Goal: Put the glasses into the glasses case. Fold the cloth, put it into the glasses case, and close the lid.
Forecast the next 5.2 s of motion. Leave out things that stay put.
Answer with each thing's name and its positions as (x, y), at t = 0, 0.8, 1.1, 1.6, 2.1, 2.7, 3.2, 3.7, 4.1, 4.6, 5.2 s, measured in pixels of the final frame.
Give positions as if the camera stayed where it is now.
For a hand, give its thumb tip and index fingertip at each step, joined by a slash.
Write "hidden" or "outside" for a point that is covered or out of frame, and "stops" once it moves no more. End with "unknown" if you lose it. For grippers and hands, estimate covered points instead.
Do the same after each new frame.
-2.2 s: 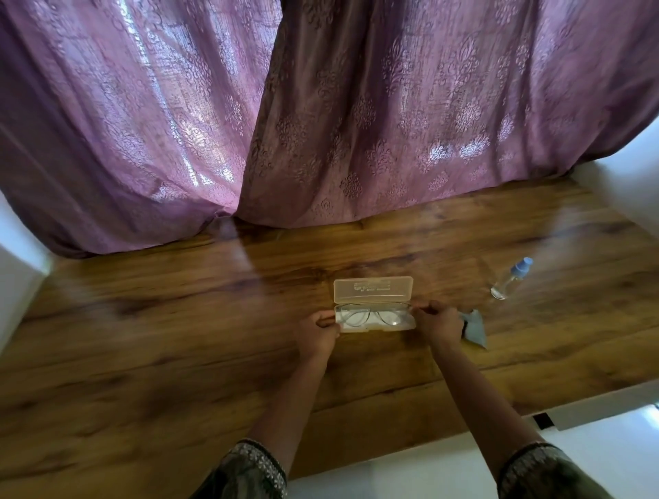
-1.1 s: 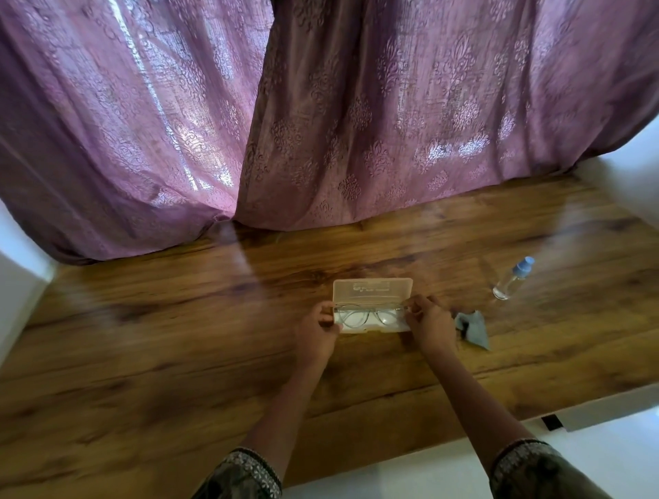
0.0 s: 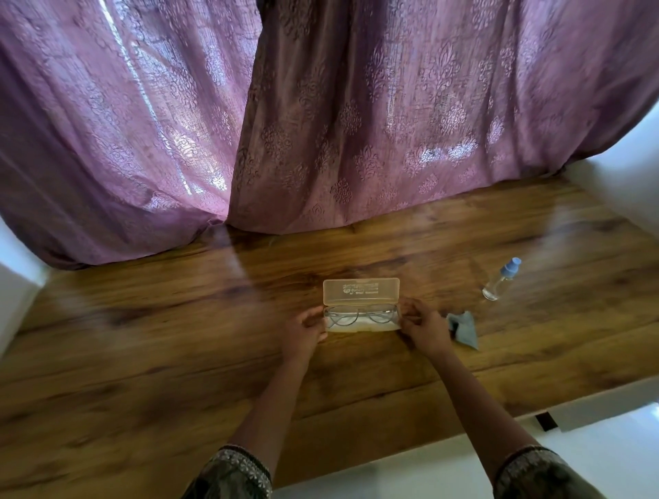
gray-green cleaning cloth: (463, 329) (463, 329) (463, 329) (463, 329) (467, 328) (488, 260) (486, 241) (477, 239) (474, 241) (490, 239) (500, 242)
left hand: (324, 321)/(322, 310) (315, 296)/(317, 302) (383, 288)/(384, 280) (438, 320)/(438, 308) (437, 312)/(433, 297) (460, 230)/(475, 243) (466, 218)/(470, 224) (458, 224)/(455, 222) (456, 241)/(454, 230) (446, 218)/(463, 220) (471, 230)/(463, 220)
right hand: (396, 318)/(400, 302) (407, 306)/(404, 305) (464, 308)/(461, 305) (480, 320)/(477, 310) (468, 316)/(469, 315) (474, 232)/(475, 234) (491, 205)/(480, 215) (478, 230)/(483, 232) (477, 236)/(477, 229) (494, 234)/(492, 231) (505, 238)/(510, 244)

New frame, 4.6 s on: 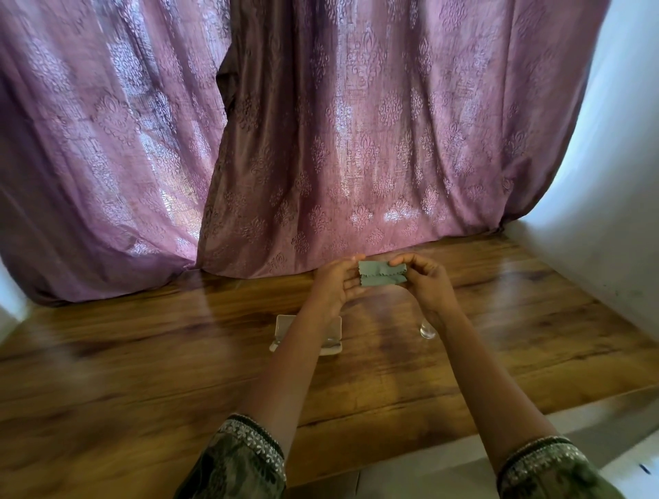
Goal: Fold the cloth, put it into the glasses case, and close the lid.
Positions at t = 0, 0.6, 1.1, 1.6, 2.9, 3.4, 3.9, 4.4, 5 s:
gray-green cleaning cloth: (382, 273) (384, 273) (382, 268) (371, 273) (351, 278) (346, 297) (344, 320) (299, 340) (308, 347)
left hand: (356, 258)/(370, 260) (373, 267)/(370, 260) (368, 263)/(365, 245) (365, 254)/(376, 274) (297, 289)/(292, 284) (276, 341)/(273, 343) (276, 361)/(275, 336) stops
right hand: (398, 271)/(389, 267) (403, 274)/(392, 275) (389, 268)/(390, 263) (379, 277)/(378, 267) (362, 270)/(363, 270) (360, 292)/(360, 291) (356, 318)/(359, 317) (312, 339)/(315, 334) (321, 345)/(334, 337)

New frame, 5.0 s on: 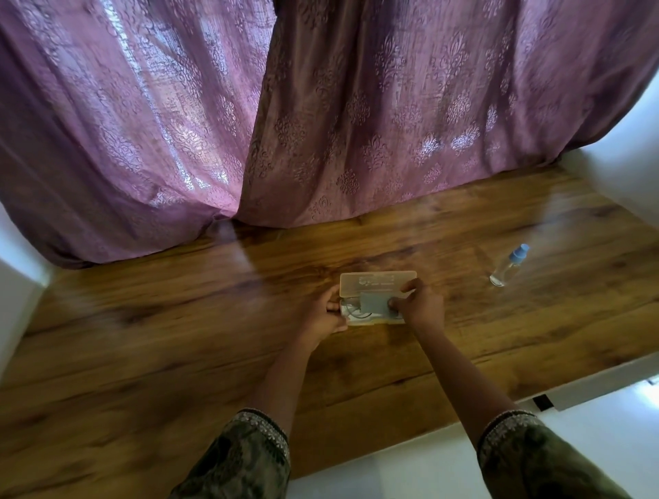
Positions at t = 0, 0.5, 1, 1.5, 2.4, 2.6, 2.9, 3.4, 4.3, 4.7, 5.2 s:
translucent plastic glasses case: (377, 299) (380, 299) (387, 308) (394, 303) (396, 304) (391, 297) (379, 275) (370, 265) (377, 263) stops
left hand: (346, 325)/(340, 289) (345, 323)/(340, 288) (347, 310)/(357, 295) (363, 310)/(350, 289) (365, 312)/(356, 294) (359, 305)/(349, 293) (346, 285)/(340, 278) (342, 277)/(335, 272) (363, 268)/(362, 253) (461, 279)/(459, 265) (508, 294)/(495, 267)
right hand: (393, 300)/(405, 291) (415, 298)/(412, 280) (419, 294)/(423, 299) (426, 299)/(430, 309) (426, 300)/(427, 306) (420, 294)/(423, 294) (409, 277)/(411, 272) (396, 268)/(398, 261) (453, 287)/(453, 284) (514, 276)/(523, 272) (512, 271)/(520, 260)

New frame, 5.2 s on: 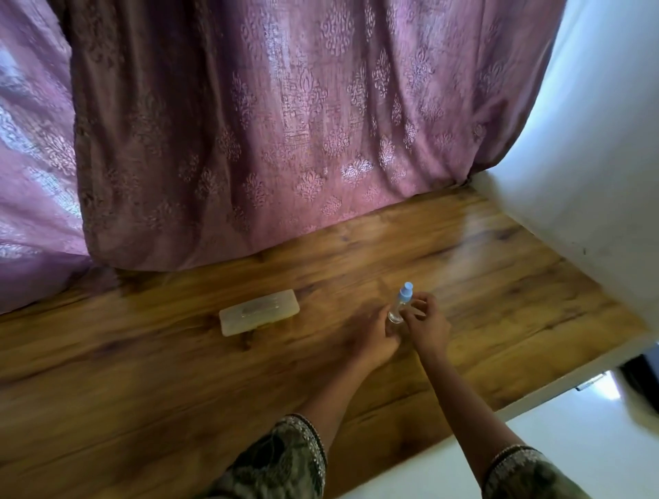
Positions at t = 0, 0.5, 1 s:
small spray bottle with blue cap: (401, 303) (344, 281) (316, 283)
left hand: (400, 337)/(391, 305) (347, 318)/(339, 285) (327, 318)/(313, 287)
right hand: (404, 311)/(413, 298) (348, 287)/(353, 275) (322, 288)/(324, 275)

